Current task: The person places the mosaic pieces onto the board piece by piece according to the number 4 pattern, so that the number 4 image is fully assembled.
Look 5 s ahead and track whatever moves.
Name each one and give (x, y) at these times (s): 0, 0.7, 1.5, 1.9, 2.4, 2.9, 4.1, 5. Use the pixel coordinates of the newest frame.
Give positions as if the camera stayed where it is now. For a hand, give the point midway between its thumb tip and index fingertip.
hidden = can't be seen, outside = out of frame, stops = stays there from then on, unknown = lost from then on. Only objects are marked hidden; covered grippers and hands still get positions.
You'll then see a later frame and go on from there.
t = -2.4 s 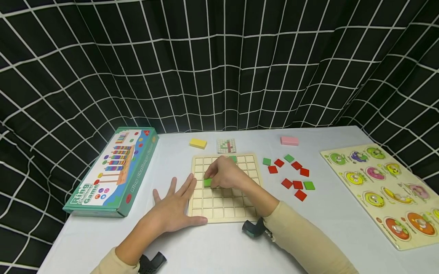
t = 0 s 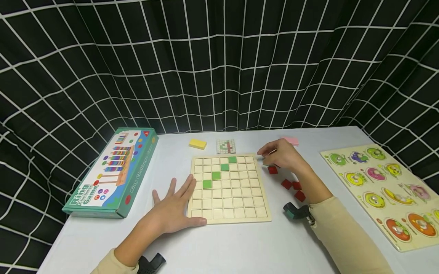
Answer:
green square tile: hidden (266, 161) (263, 163) (261, 163) (261, 161) (253, 164) (232, 175) (213, 191)
right hand: (266, 159) (270, 161) (269, 164) (268, 164) (267, 162) (261, 164) (238, 177) (219, 193)

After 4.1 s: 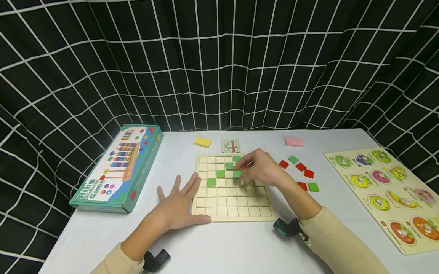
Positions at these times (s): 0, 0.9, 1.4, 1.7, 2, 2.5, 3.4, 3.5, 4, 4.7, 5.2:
green square tile: (237, 174) (218, 189) (213, 190) stops
right hand: (243, 176) (224, 192) (219, 193) (218, 193) (217, 193) (217, 194) (232, 176) (236, 174) (251, 163) (266, 156) (277, 155)

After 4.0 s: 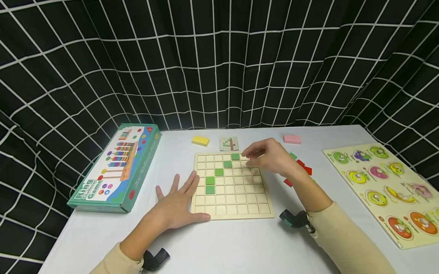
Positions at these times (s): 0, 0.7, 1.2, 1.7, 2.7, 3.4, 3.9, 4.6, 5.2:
green square tile: (293, 156) hidden hidden hidden (290, 156) (289, 157) (288, 154) (276, 155) (260, 161)
right hand: (249, 161) (264, 154) (275, 152) (286, 152) (294, 156) (293, 158) (291, 154) (279, 154) (264, 161)

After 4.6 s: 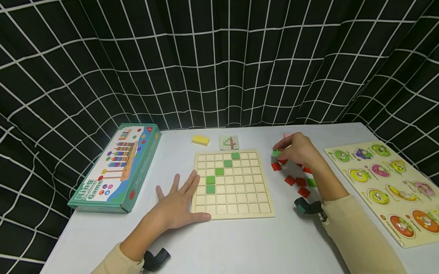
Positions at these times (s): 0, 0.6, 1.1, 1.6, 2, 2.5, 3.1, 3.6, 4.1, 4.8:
green square tile: (276, 154) (261, 160) (248, 168) (242, 176) (236, 181) (232, 186) (229, 187) (223, 188) stops
right hand: (280, 153) (264, 160) (253, 169) (248, 177) (241, 183) (238, 187) (234, 189) (229, 189) stops

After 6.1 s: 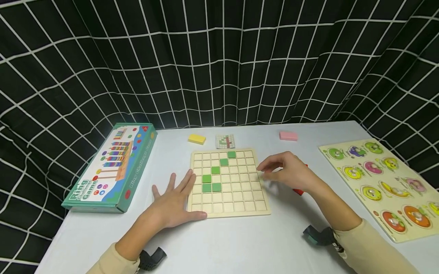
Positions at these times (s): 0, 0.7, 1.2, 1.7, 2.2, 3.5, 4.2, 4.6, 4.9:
light green square tile: (307, 180) (307, 180) (307, 180) (307, 180) (308, 180) (305, 178) (277, 176) (258, 180) (246, 182)
right hand: (266, 174) (292, 169) (301, 170) (307, 176) (309, 181) (306, 179) (281, 177) (262, 182) (252, 185)

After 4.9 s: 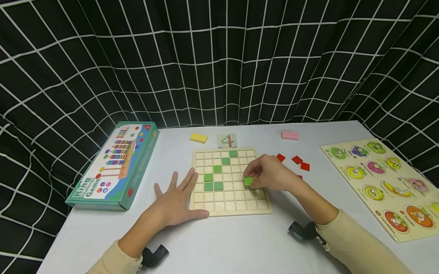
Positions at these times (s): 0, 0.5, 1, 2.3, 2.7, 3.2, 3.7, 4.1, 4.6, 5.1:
green square tile: (218, 186) (218, 186) (218, 186) (218, 186) (218, 186) (218, 186) (218, 186) (221, 183) (235, 177) (258, 173)
light green square tile: (248, 181) (236, 184) (230, 185) stops
right hand: (254, 184) (241, 186) (235, 187) (234, 185) (230, 185) (225, 187) (224, 186) (228, 183) (243, 178) (265, 174)

